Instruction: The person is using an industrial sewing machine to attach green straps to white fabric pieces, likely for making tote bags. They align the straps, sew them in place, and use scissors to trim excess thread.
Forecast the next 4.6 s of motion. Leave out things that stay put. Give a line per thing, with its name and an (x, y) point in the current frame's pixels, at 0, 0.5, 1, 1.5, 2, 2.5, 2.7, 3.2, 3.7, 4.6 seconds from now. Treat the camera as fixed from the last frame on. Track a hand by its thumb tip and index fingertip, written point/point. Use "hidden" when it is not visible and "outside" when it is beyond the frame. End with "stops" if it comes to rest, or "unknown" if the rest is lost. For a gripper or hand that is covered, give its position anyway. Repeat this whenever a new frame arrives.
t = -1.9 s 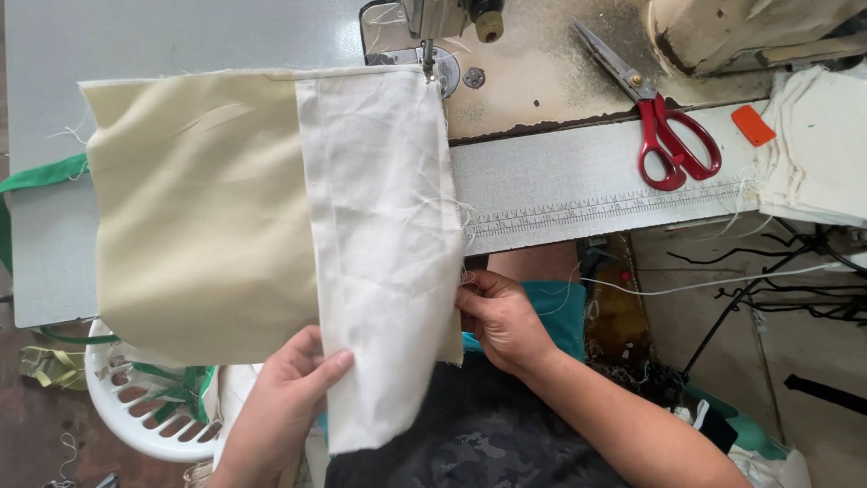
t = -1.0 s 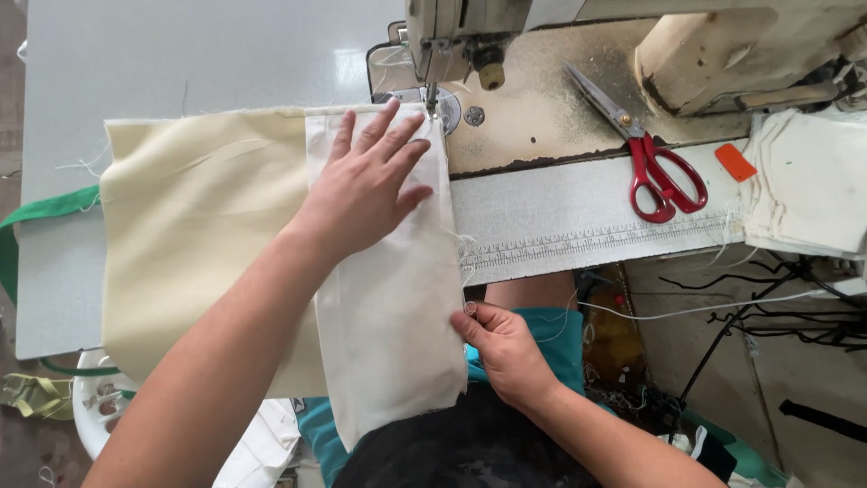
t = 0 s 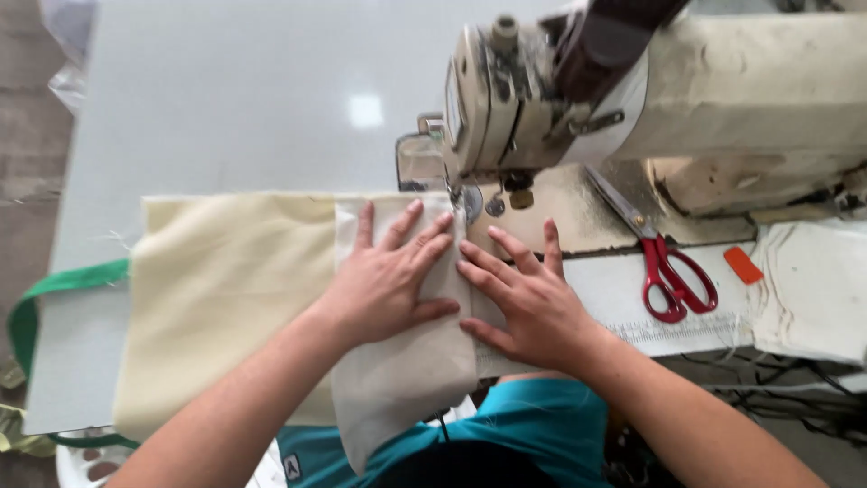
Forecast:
beige and white fabric bag panel with green strap: (301, 312) (306, 298) (303, 309) (321, 320) (324, 329) (327, 333) (320, 322) (315, 314) (304, 320) (307, 284)
left hand: (456, 312)/(447, 240) (457, 286)/(443, 218) (461, 264)/(448, 183) outside/(467, 431) (351, 476)/(365, 448) outside outside/(427, 482) (441, 389)/(422, 306) (473, 318)/(451, 255) (466, 292)/(446, 223)
right hand: (459, 324)/(456, 261) (461, 297)/(454, 236) (482, 367)/(477, 289) (545, 424)/(523, 408) (515, 401)/(477, 404) (474, 414)/(481, 422) (480, 414)/(467, 417) (482, 412)/(465, 412) (501, 414)/(498, 399) (463, 331)/(465, 279)

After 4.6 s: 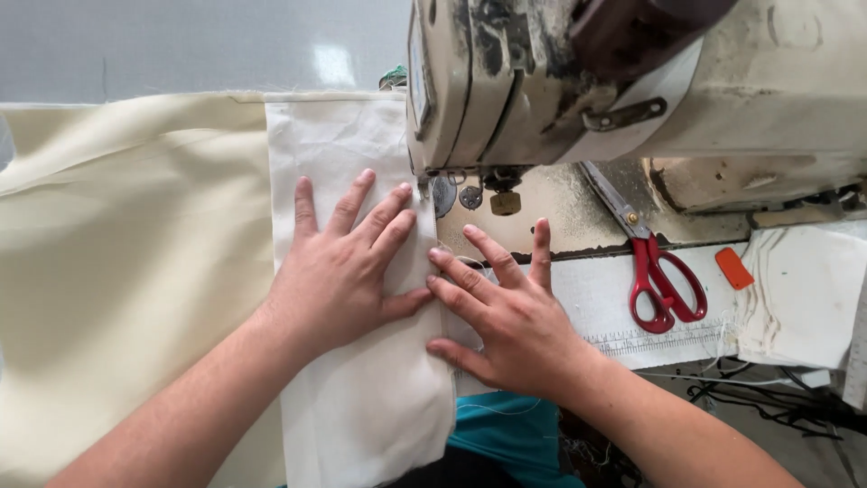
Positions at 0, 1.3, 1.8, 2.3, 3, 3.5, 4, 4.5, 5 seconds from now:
beige and white fabric bag panel with green strap: (230, 291) (221, 294) (235, 290) (220, 253) (216, 232) (221, 245) (213, 245) (220, 219) (215, 171)
left hand: (431, 297)/(409, 213) (135, 361)/(51, 301) (363, 369)/(339, 284) (358, 344)/(337, 257) (406, 400)/(387, 387) (322, 340)/(332, 338) (413, 330)/(421, 303) (431, 346)/(421, 267) (423, 293)/(420, 219)
right hand: (425, 346)/(429, 283) (424, 332)/(424, 265) (449, 337)/(447, 290) (424, 345)/(428, 281) (513, 353)/(512, 324) (457, 378)/(450, 362) (463, 375)/(443, 369) (453, 367)/(445, 352) (444, 310)/(438, 295)

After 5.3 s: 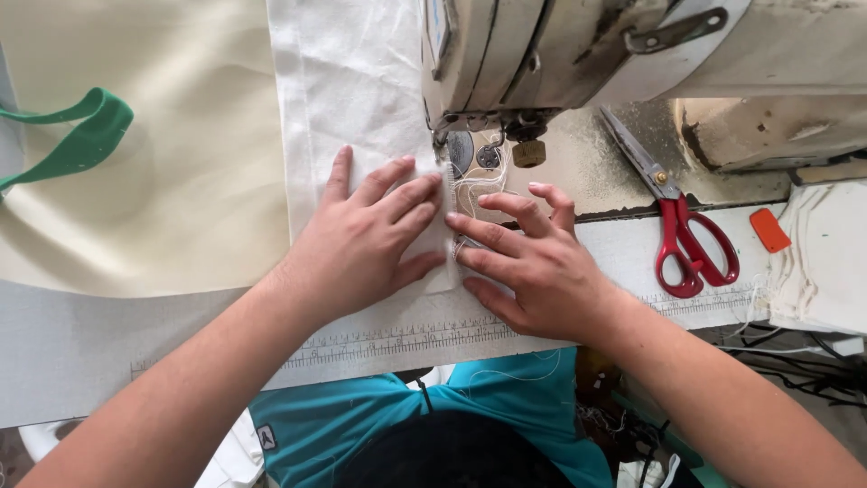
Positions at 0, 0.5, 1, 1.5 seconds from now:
beige and white fabric bag panel with green strap: (228, 125) (230, 99) stops
left hand: (444, 259)/(436, 202) (439, 251)/(437, 191) (424, 215)/(428, 199) (437, 241)/(425, 194)
right hand: (464, 279)/(462, 260) (460, 264)/(454, 238) (478, 261)/(462, 244) (466, 260)/(448, 235)

